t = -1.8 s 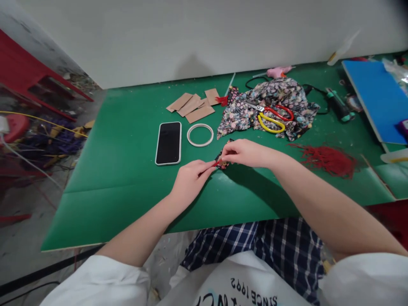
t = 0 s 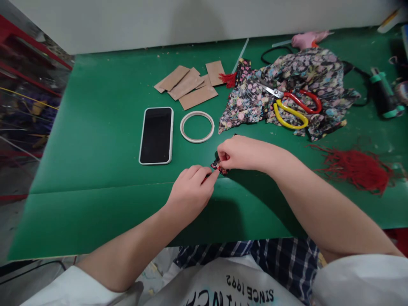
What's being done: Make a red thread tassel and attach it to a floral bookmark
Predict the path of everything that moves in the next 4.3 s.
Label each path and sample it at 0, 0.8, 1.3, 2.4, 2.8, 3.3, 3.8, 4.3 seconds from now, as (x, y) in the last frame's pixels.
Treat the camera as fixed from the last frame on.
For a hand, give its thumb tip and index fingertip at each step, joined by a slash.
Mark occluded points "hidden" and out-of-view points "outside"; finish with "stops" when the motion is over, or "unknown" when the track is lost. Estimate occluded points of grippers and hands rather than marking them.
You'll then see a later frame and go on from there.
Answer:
red thread tassel: (217, 171) (219, 170) (219, 170) (214, 174) (214, 169) (208, 179) (211, 175) (200, 184)
left hand: (212, 180)/(218, 172) (212, 181)/(218, 171) (212, 181)/(218, 171) (213, 180)/(213, 175) (215, 180)/(220, 170) (214, 177)/(207, 174) (209, 179)/(204, 182) (189, 196)/(183, 200)
right hand: (225, 164)/(227, 168) (237, 170)/(221, 168) (236, 171)/(222, 169) (234, 171)/(219, 166) stops

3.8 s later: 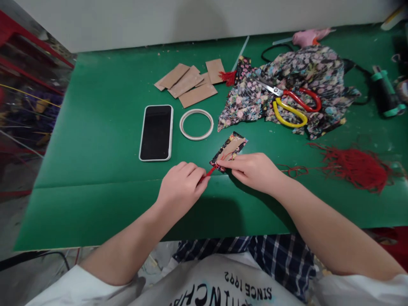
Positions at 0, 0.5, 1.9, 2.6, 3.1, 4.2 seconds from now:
red thread tassel: (210, 173) (197, 189) (220, 205) (226, 196) (229, 192) (221, 208)
left hand: (207, 176)/(203, 179) (187, 193)/(182, 196) (211, 174)/(213, 166) (215, 177)/(212, 171) (219, 178)/(222, 168) (216, 177)/(217, 168)
right hand: (233, 167)/(217, 162) (233, 167)/(217, 162) (232, 167)/(216, 162) (231, 168)/(216, 163) (232, 165)/(219, 160) (244, 153)/(229, 150)

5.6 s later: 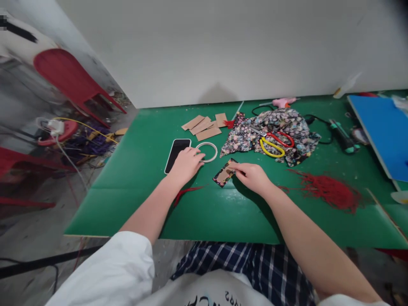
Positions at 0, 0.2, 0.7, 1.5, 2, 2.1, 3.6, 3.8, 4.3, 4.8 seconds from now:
white tape roll: (207, 152) (206, 153) (221, 157) (220, 158) (220, 158) (219, 159) (209, 165) (208, 160) (201, 155) (203, 160)
left hand: (202, 161)/(204, 157) (206, 160)/(205, 161) (215, 172)/(218, 172) (218, 173)/(221, 172) (218, 172)/(220, 172) (217, 172)/(220, 172) (219, 170)/(215, 172) (219, 170)/(218, 170) (212, 167)/(214, 164) (222, 170)/(220, 171)
right hand: (237, 170)/(227, 168) (235, 167)/(228, 162) (227, 165)/(230, 150) (230, 166)/(242, 148) (238, 164)/(242, 151) (238, 165)/(240, 151) (223, 170)/(223, 170) (223, 170)/(223, 171) (231, 161)/(231, 165) (226, 164)/(218, 169)

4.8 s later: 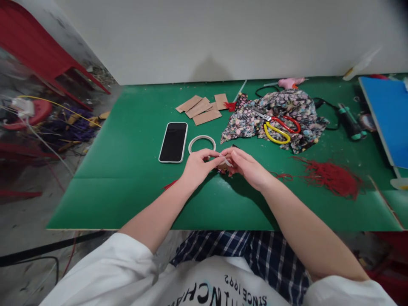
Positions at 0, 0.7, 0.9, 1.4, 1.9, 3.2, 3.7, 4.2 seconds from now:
white strip of tape backing: (226, 161) (222, 150) (226, 149) (219, 161) (219, 159) (220, 161) (220, 161) (213, 166)
left hand: (225, 158)/(222, 159) (221, 155)/(220, 152) (220, 157)/(222, 153) (219, 183)/(219, 174) (216, 177)/(219, 173) (221, 180)/(220, 168) (221, 182)/(220, 171) (222, 184)/(219, 176)
right hand: (230, 151)/(221, 157) (231, 152)/(230, 154) (235, 148)/(234, 151) (225, 157)/(228, 163) (227, 157)/(229, 162) (231, 152)/(239, 151) (226, 159)/(226, 160) (219, 168)/(221, 170)

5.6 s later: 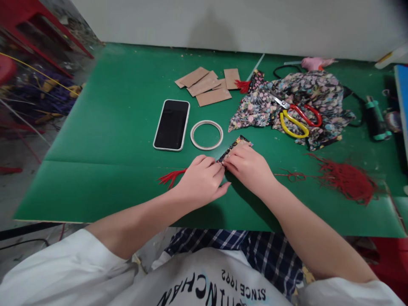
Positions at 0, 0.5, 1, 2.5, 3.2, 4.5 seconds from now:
floral fabric and cardboard bookmark: (235, 150) (235, 150) (235, 150) (235, 150) (230, 158) (226, 162)
red thread tassel: (173, 176) (173, 176) (173, 176) (173, 176) (184, 173) (211, 167)
left hand: (229, 182)/(224, 170) (229, 181)/(225, 170) (230, 182)/(222, 172) (228, 179)/(225, 171) (186, 173)/(184, 168) (219, 169)/(221, 145)
right hand: (226, 161)/(227, 166) (228, 160)/(227, 164) (227, 162)/(229, 164) (278, 128)/(275, 127) (253, 148)/(242, 147) (218, 164)/(212, 165)

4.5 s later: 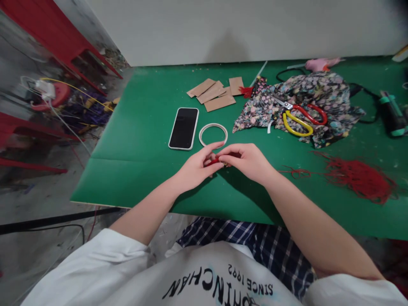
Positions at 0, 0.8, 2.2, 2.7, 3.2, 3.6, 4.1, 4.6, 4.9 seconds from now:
left hand: (222, 163)/(224, 143) (219, 163)/(220, 162) (216, 161)/(217, 160) (216, 165)/(215, 164) (214, 166)/(212, 167) (214, 166)/(213, 166) (215, 166)/(211, 165) (217, 164)/(218, 160) (217, 165)/(219, 160)
right hand: (221, 158)/(216, 159) (227, 155)/(226, 159) stops

